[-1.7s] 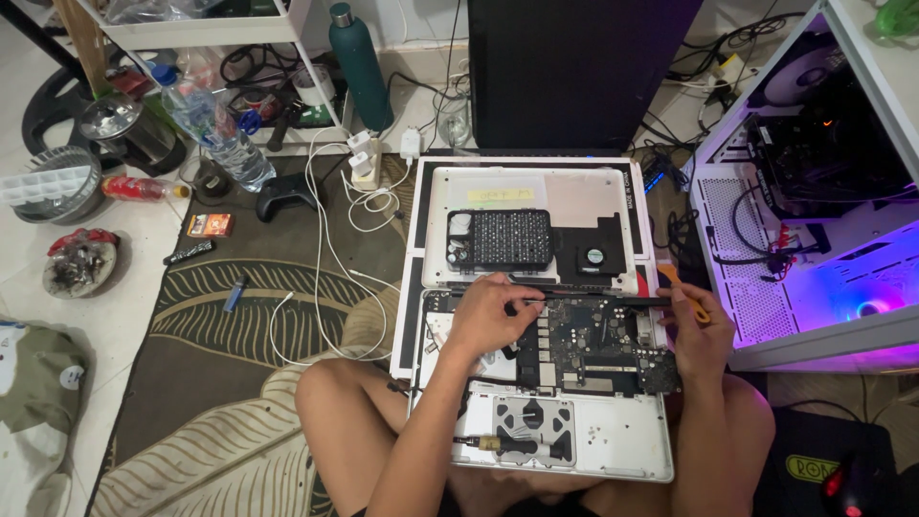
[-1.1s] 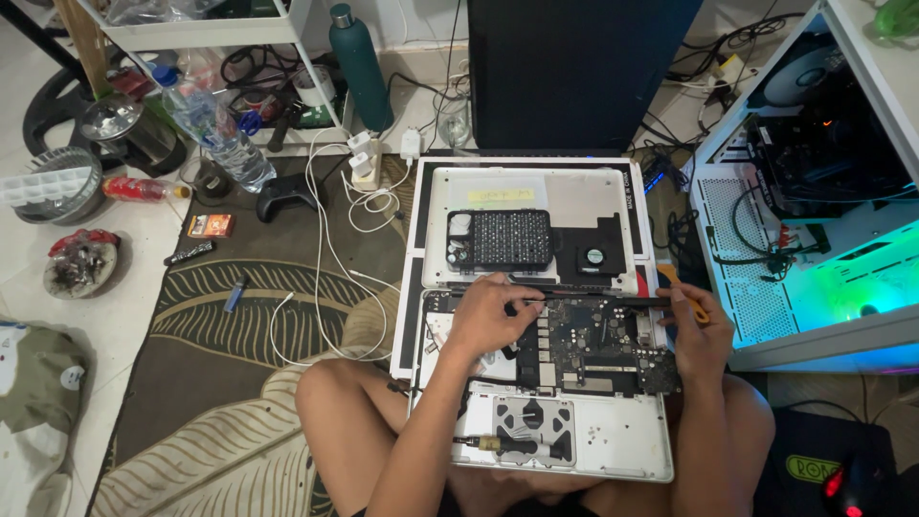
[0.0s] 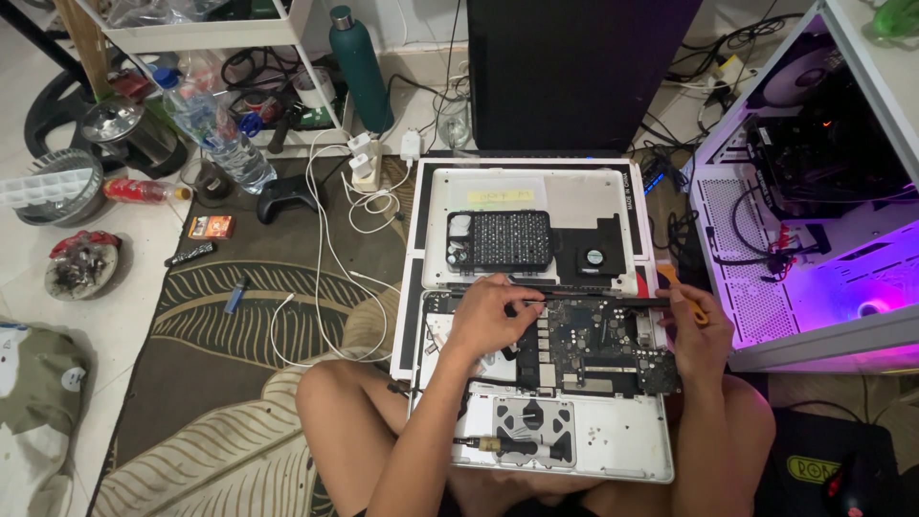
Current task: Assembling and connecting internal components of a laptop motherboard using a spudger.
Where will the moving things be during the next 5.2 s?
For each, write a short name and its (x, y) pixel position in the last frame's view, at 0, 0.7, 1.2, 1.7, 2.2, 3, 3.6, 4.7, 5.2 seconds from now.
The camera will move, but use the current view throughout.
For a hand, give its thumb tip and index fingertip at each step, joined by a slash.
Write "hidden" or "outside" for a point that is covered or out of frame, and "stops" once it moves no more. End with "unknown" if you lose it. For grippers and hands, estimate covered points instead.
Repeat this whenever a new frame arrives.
orange spudger: (685, 296) (683, 295) (684, 295) (685, 295) (725, 292) (612, 303) (618, 306) (613, 313) (614, 315)
left hand: (534, 312)/(537, 302) (533, 309)/(539, 302) (534, 309)/(539, 301) (534, 311)/(538, 301) (534, 306)/(538, 298) (547, 312)/(551, 306) stops
right hand: (676, 293)/(673, 290) (677, 292)/(671, 288) (675, 292)/(670, 287) (674, 294)/(672, 291) (719, 294)/(726, 287) (613, 308)/(603, 302) (618, 310)/(606, 304) (620, 313)/(602, 316) (623, 315)/(605, 319)

